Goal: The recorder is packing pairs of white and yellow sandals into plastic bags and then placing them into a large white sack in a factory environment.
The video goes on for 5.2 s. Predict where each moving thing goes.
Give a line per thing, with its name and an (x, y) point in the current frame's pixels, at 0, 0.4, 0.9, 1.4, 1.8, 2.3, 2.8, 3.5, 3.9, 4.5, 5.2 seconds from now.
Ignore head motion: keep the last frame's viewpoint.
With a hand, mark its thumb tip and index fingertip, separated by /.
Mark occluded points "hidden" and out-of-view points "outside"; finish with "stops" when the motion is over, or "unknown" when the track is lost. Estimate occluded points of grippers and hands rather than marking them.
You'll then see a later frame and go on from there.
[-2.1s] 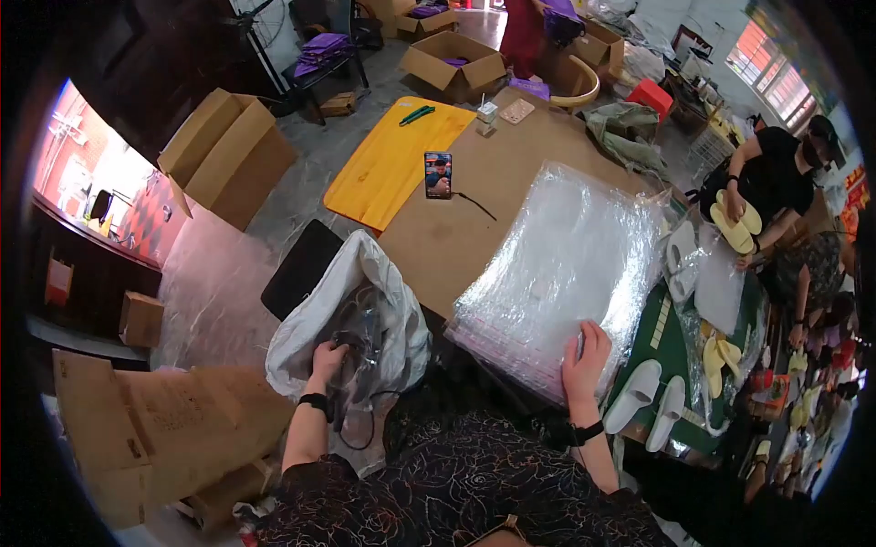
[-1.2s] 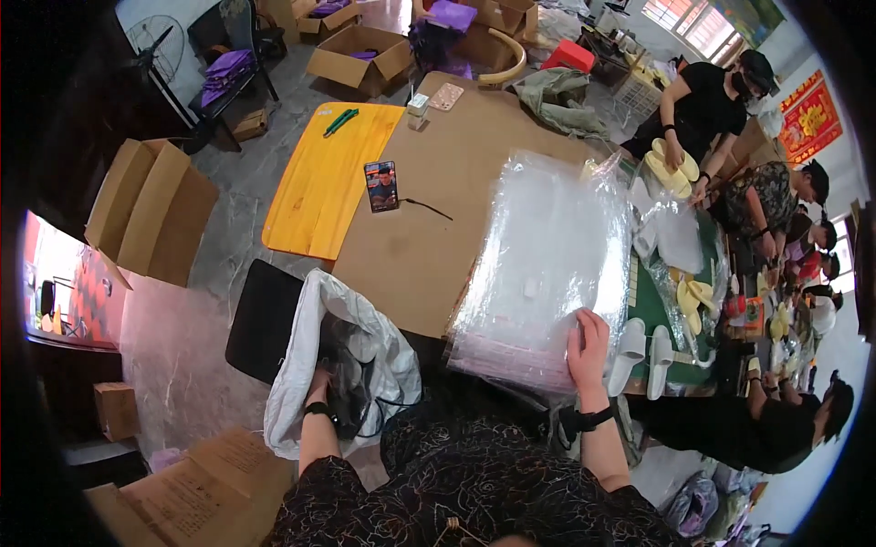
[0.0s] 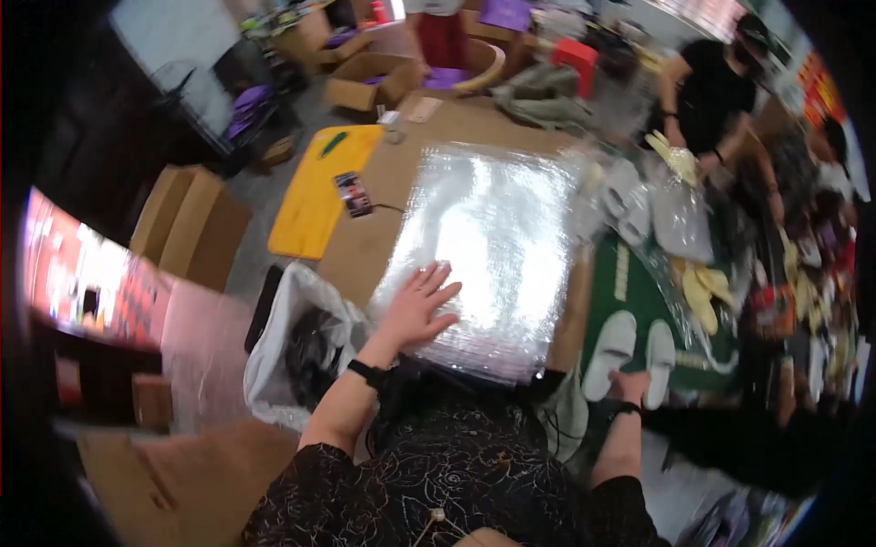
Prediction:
pair of white sandals: (634, 358) (634, 347) (606, 336) (597, 336) (541, 291) (485, 301) (487, 302) (487, 302) (488, 302) (489, 302) (560, 328)
right hand: (609, 370)/(648, 368) (627, 343)/(647, 348) (606, 336)/(616, 336) (606, 336)/(608, 341) (558, 307)/(574, 290) (499, 300)/(512, 302) (498, 299)/(512, 302) (498, 297)/(512, 305) (497, 300)/(512, 304) (497, 299)/(511, 303) (575, 334)/(584, 326)

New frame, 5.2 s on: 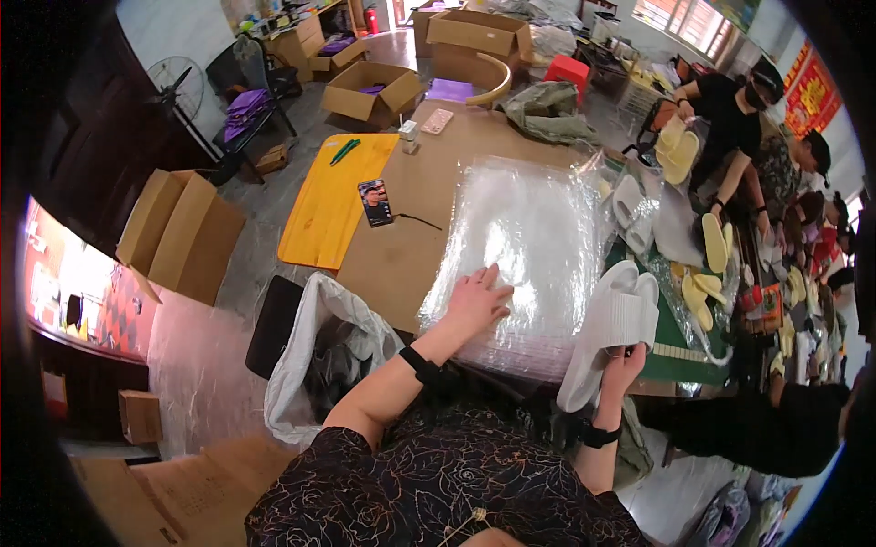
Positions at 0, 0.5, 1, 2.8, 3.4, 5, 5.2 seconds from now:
pair of white sandals: (612, 328) (566, 363) (554, 345) (536, 270) stops
left hand: (505, 313)/(511, 287) (525, 282)/(524, 284) (558, 329)/(560, 324) (502, 307)/(507, 281) unknown
right hand: (621, 335)/(627, 327) (581, 381)/(588, 357) (552, 345)/(561, 342) (559, 326)/(562, 314) (562, 328)/(562, 315) (561, 328)/(562, 317) (563, 326)/(567, 311)

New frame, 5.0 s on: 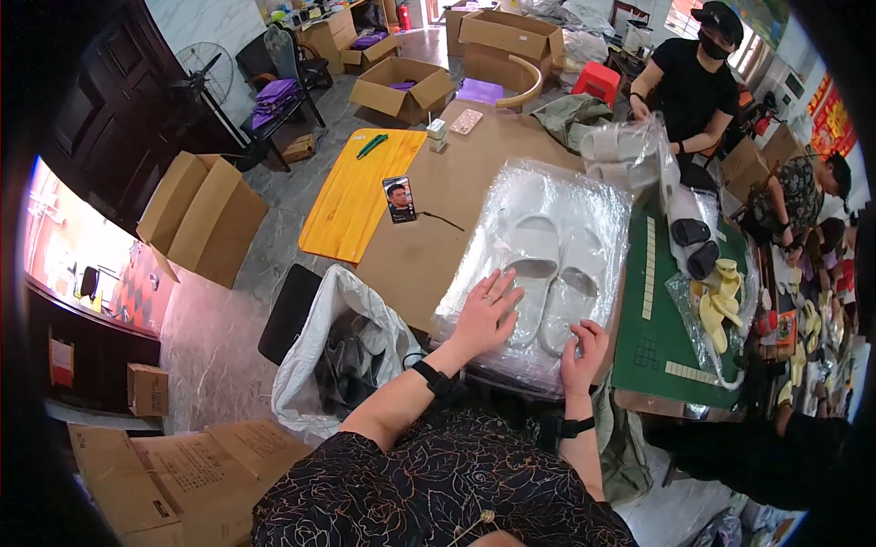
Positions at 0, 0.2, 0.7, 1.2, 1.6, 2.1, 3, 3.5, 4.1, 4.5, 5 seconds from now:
pair of white sandals: (553, 280) (553, 280) (546, 278) (539, 275) (542, 275) (543, 273) (356, 342) (338, 361) (358, 362) (373, 341) (368, 350)
clear plastic bag: (539, 273) (539, 275) (540, 278) (548, 275) (551, 274) (551, 274) (358, 354) (337, 369) (358, 366) (372, 345) (368, 351)
left hand: (513, 315)/(521, 292) (513, 314)/(520, 292) (530, 304)/(525, 282) (542, 289)/(517, 273) (547, 283)/(526, 274) (546, 272)/(529, 272) (349, 332)/(352, 339) (339, 356)/(347, 358) (346, 364)/(342, 370) (340, 355)/(335, 353) (345, 347)/(332, 338)
right hand: (574, 340)/(575, 329) (575, 338)/(580, 324) (569, 340)/(571, 321) (569, 332)/(569, 328) (565, 335)/(567, 332) (567, 333)/(568, 332) (574, 338)/(574, 333) (572, 336)/(572, 334) (579, 339)/(577, 334) (581, 340)/(580, 337) (593, 348)/(593, 345)

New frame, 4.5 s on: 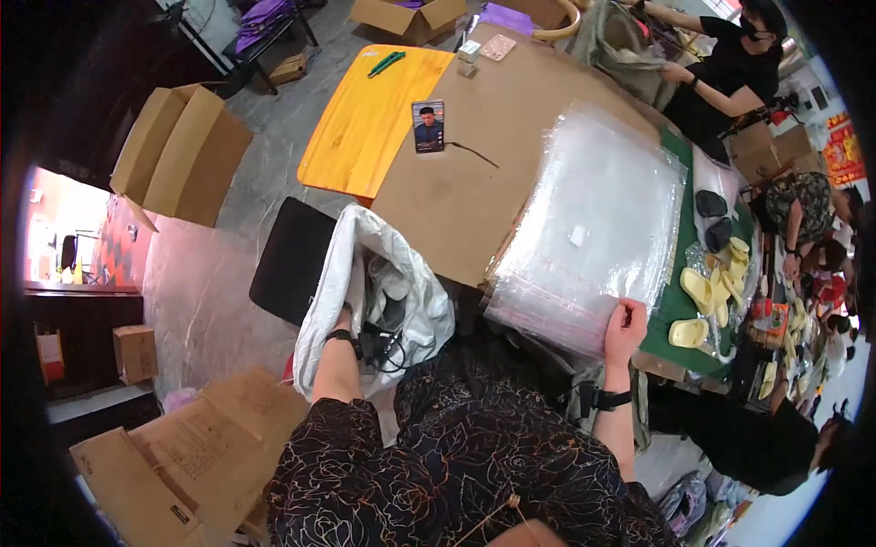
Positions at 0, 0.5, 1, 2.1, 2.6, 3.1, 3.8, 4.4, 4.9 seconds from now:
pair of yellow sandals: hidden hidden hidden (677, 328) (698, 315) (724, 301) (626, 212) (646, 249) (618, 234)
left hand: (346, 303)/(339, 299) (358, 298)/(340, 287) (556, 305)/(567, 265) (556, 303)/(561, 265) (566, 303)/(571, 266) (573, 303)/(580, 265) (575, 305)/(573, 266) (568, 302)/(575, 265) (568, 304)/(573, 265)
right hand: (623, 305)/(622, 302) (636, 316)/(637, 314) (661, 324)/(666, 322) (663, 327)/(672, 318) (699, 325)/(704, 319) (754, 302)/(749, 287) (662, 221)/(658, 209) (668, 246)/(661, 238) (639, 241)/(629, 233)

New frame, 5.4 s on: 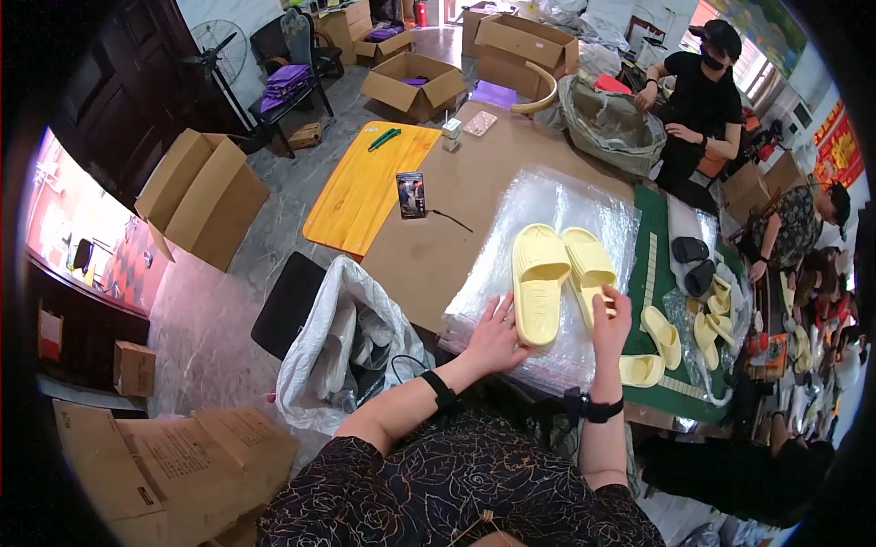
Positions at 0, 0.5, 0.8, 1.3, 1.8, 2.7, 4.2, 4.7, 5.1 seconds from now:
pair of yellow sandals: (563, 280) (564, 283) (562, 283) (612, 318) (611, 369) (571, 367) (547, 274) (551, 268) (555, 264)
clear plastic bag: (542, 271) (542, 271) (542, 271) (542, 271) (536, 275) (539, 279) (540, 296) (540, 286) (542, 279)
left hand: (533, 348)/(533, 313) (532, 349)/(533, 311) (534, 348)/(533, 309) (541, 348)/(541, 306) (538, 337)/(547, 307) (541, 312)/(552, 298) (531, 298)/(520, 278) (563, 272)/(538, 256) (561, 258)/(548, 252)
right hand: (595, 296)/(600, 290) (570, 289)/(574, 286) (559, 279)/(572, 289) (620, 322)/(621, 338) (616, 380)/(620, 380) (576, 383)/(584, 376) (601, 354)/(592, 344) (579, 327)/(587, 305) (580, 328)/(587, 308)

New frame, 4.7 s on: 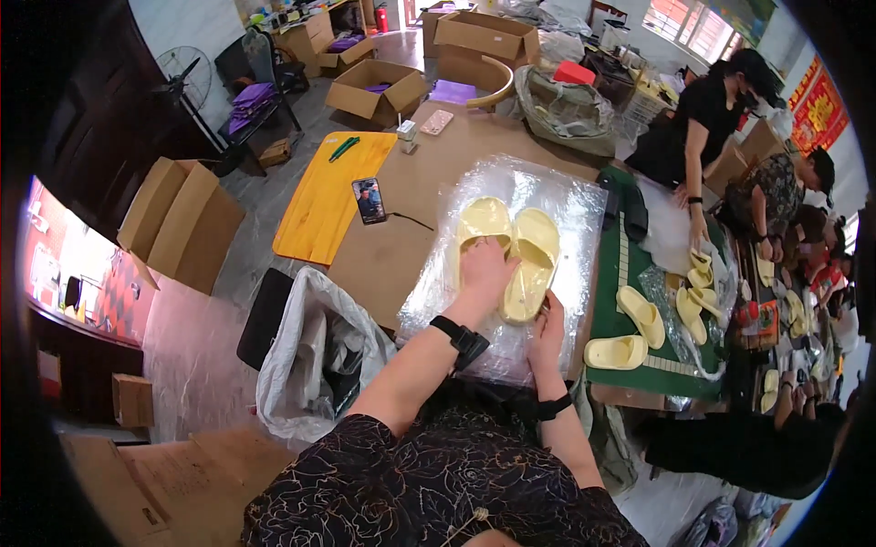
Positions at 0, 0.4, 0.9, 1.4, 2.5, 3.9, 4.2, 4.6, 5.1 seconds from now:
pair of yellow sandals: (506, 257) (511, 252) (439, 269) (329, 362) (323, 344) (314, 363) stops
pair of yellow sandals: (628, 335) (628, 335) (628, 335) (628, 335) (628, 335) (643, 336) (666, 333) (639, 305) (542, 281)
clear plastic bag: (498, 276) (500, 270) (436, 282) (329, 370) (325, 352) (316, 366) stops
left hand: (520, 260)/(493, 246) (518, 246)/(504, 241) (439, 264)/(431, 263) (324, 363)/(321, 365) (330, 359)/(311, 335) (482, 316)/(488, 293) (483, 316)/(488, 292) (489, 316)/(494, 292) (491, 314)/(496, 288)
right hand: (543, 314)/(549, 291) (544, 315)/(549, 293) (544, 314)/(552, 294) (542, 316)/(549, 296) (543, 318)/(545, 308) (645, 349)/(658, 343) (670, 348)/(685, 336) (670, 353)/(705, 317) (559, 272)/(579, 245)

